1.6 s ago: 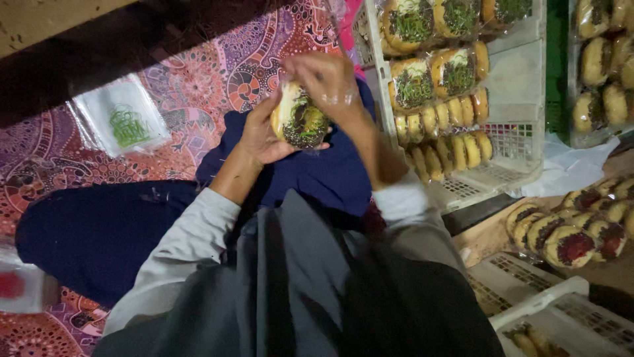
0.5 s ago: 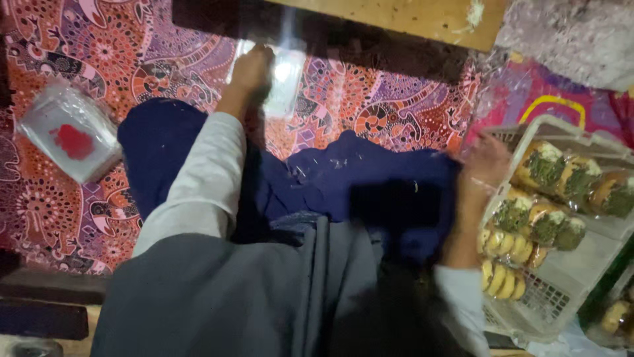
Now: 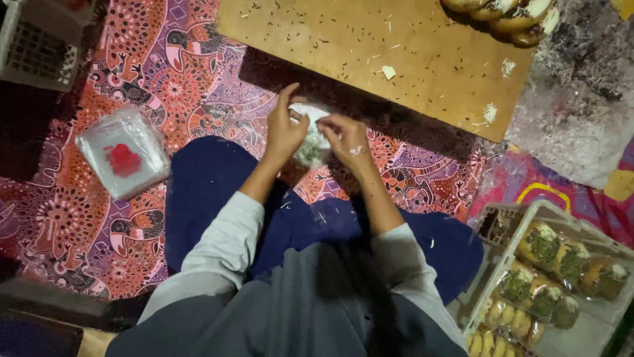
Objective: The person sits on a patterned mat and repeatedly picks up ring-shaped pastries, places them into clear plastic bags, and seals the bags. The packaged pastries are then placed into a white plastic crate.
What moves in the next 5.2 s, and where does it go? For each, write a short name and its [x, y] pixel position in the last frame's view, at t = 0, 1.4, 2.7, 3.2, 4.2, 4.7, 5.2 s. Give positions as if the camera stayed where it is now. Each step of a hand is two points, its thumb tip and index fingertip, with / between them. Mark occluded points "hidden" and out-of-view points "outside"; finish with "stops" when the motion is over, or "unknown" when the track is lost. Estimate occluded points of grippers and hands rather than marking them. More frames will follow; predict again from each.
ring pastry with sprinkles and cheese: [470, 4] [403, 57] [369, 75] [316, 95] [190, 232] [178, 233] [213, 222]
clear plastic bag with green print: [311, 137] [318, 32] [367, 60] [313, 95] [182, 230] [170, 232] [209, 222]
left hand: [307, 113]/[296, 82] [293, 25]/[314, 16] [360, 109]/[344, 95] [326, 98]/[309, 73] [195, 197]/[200, 190] [185, 207]/[188, 198] [196, 198]/[215, 191]
right hand: [328, 124]/[326, 114] [388, 84]/[415, 44] [357, 99]/[397, 64] [323, 113]/[353, 75] [204, 209]/[200, 203] [262, 169]/[249, 150] [243, 184]/[230, 183]

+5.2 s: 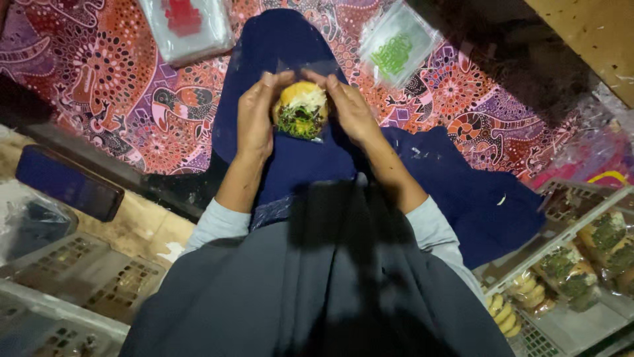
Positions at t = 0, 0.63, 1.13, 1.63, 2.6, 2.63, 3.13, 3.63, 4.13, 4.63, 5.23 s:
bagged ring pastry with green print: [580, 288] [580, 288] [580, 288] [580, 288] [580, 288] [580, 288] [580, 288] [580, 288] [542, 259] [606, 286] [606, 286]
ring pastry with sprinkles and cheese: [300, 109] [300, 79] [388, 102] [538, 204] [555, 271] [554, 269] [580, 264] [575, 249] [591, 265] stops
clear plastic bag with green print: [300, 107] [300, 79] [388, 102] [538, 204] [555, 271] [554, 269] [580, 264] [575, 249] [591, 265] stops
clear plastic bag with green print: hidden hidden hidden hidden [393, 51] [398, 49] [464, 147] [455, 130] [452, 138] [525, 136] [564, 7]
left hand: [268, 77]/[288, 77] [274, 96]/[271, 110] [373, 104]/[365, 75] [375, 30]/[383, 3] [394, 25]/[402, 22] [399, 25]/[407, 22] [450, 136]/[474, 137] [454, 103]/[462, 105] [452, 108]/[457, 110] [523, 117]/[536, 113] outside
right hand: [328, 79]/[307, 74] [318, 75]/[327, 92] [392, 78]/[383, 76] [515, 225]/[530, 214] [558, 265]/[562, 264] [559, 264]/[562, 263] [466, 165]/[487, 155] [537, 206]/[572, 232] [524, 274]/[519, 269] [515, 190]/[536, 181] [603, 28]/[602, 30]

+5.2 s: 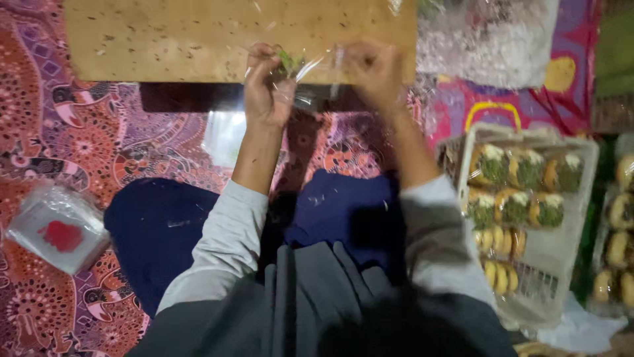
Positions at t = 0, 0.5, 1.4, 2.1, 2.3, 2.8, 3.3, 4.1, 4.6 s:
ring pastry with sprinkles and cheese: hidden outside [258, 65] [258, 54] [274, 69] [209, 162] [172, 276] [181, 260] [163, 274]
clear plastic bag with green print: [302, 67] [234, 26] [213, 39] [256, 52] [272, 70] [214, 163] [169, 273] [179, 258] [161, 272]
left hand: [273, 55]/[266, 47] [199, 30]/[219, 16] [184, 36]/[199, 15] [282, 74]/[263, 52] [305, 118]/[258, 99] [247, 190]/[239, 176] [152, 251]/[158, 246] stops
right hand: [341, 56]/[346, 53] [329, 6]/outside [273, 92]/[290, 42] [275, 87]/[298, 47] [299, 84]/[313, 41] [249, 166]/[252, 135] [166, 256]/[158, 251] [192, 227]/[194, 218] [169, 246]/[154, 243]

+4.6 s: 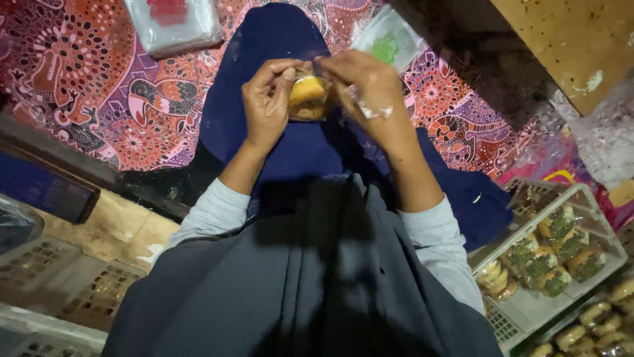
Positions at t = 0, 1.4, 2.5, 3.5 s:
ring pastry with sprinkles and cheese: [308, 97] [309, 86] [307, 63] [445, 94]
clear plastic bag with green print: [308, 93] [309, 84] [307, 63] [445, 94]
left hand: [293, 67]/[302, 64] [289, 63]/[296, 53] [276, 69]/[274, 81] [412, 37]/[413, 5]
right hand: [336, 75]/[327, 59] [341, 69]/[336, 36] [324, 64]/[333, 76] [417, 38]/[416, 35]

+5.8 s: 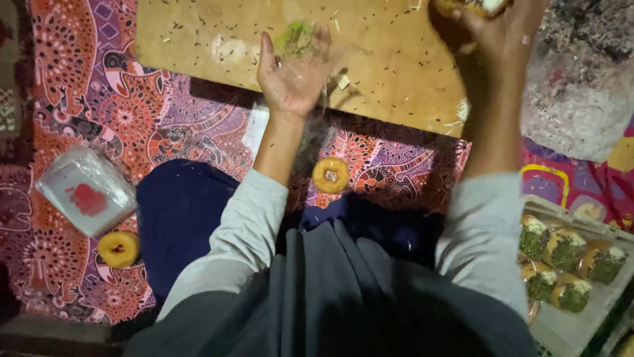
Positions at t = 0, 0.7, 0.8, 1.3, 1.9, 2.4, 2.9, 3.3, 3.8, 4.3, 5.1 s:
ring pastry with sprinkles and cheese: [468, 7] [320, 91] [319, 96] [340, 104] [301, 109] [289, 133] [193, 274] [173, 298] [152, 278] [192, 265] [266, 190]
clear plastic bag with green print: [302, 50] [292, 51] [293, 55] [328, 91] [294, 110] [291, 136] [192, 269] [172, 293] [151, 273] [192, 263] [266, 189]
left hand: [261, 35]/[302, 23] [279, 64]/[321, 40] [292, 80]/[326, 56] [325, 129]/[321, 122] [321, 131]/[318, 104] [310, 176]/[308, 172] [179, 247]/[182, 242] [167, 258]/[169, 247] [161, 275]/[158, 265] [165, 238]/[179, 229] [248, 209]/[246, 209]
right hand: [459, 9]/outside [315, 117]/[353, 72] [313, 114]/[350, 72] [335, 117]/[375, 81] [304, 125]/[333, 90] [303, 141]/[322, 106] [203, 243]/[222, 228] [157, 281]/[138, 277] [236, 252]/[223, 213] [206, 227]/[195, 224] [276, 174]/[287, 157]

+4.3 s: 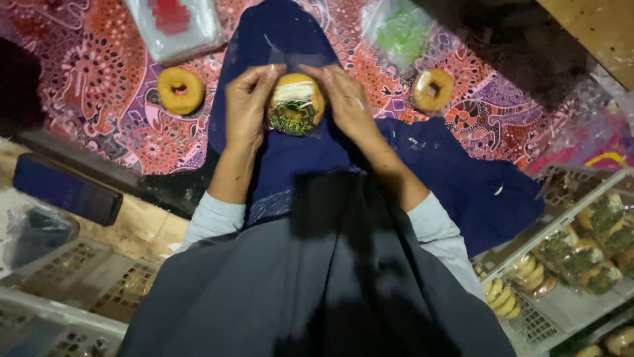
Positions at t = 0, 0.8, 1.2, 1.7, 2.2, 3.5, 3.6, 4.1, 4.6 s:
ring pastry with sprinkles and cheese: [295, 104] [367, 73] [436, 84] [444, 83] stops
clear plastic bag with green print: [295, 102] [367, 74] [435, 85] [443, 83] stops
ring pastry with sprinkles and cheese: hidden hidden hidden hidden hidden hidden hidden [622, 19] [581, 20]
clear plastic bag with green print: hidden hidden hidden hidden [392, 46] outside [507, 9] outside outside
left hand: [270, 65]/[281, 66] [345, 83]/[343, 83] [400, 24]/[398, 1] [364, 44]/[359, 39] [382, 32]/[390, 26] [463, 24]/[491, 3] [476, 9]/outside outside outside
right hand: [329, 68]/[306, 65] [368, 69]/[384, 56] [446, 80]/[468, 74] [445, 38]/[442, 48] [439, 31]/[452, 23] [470, 11]/outside [479, 5]/outside [630, 16]/outside [568, 50]/[604, 23]

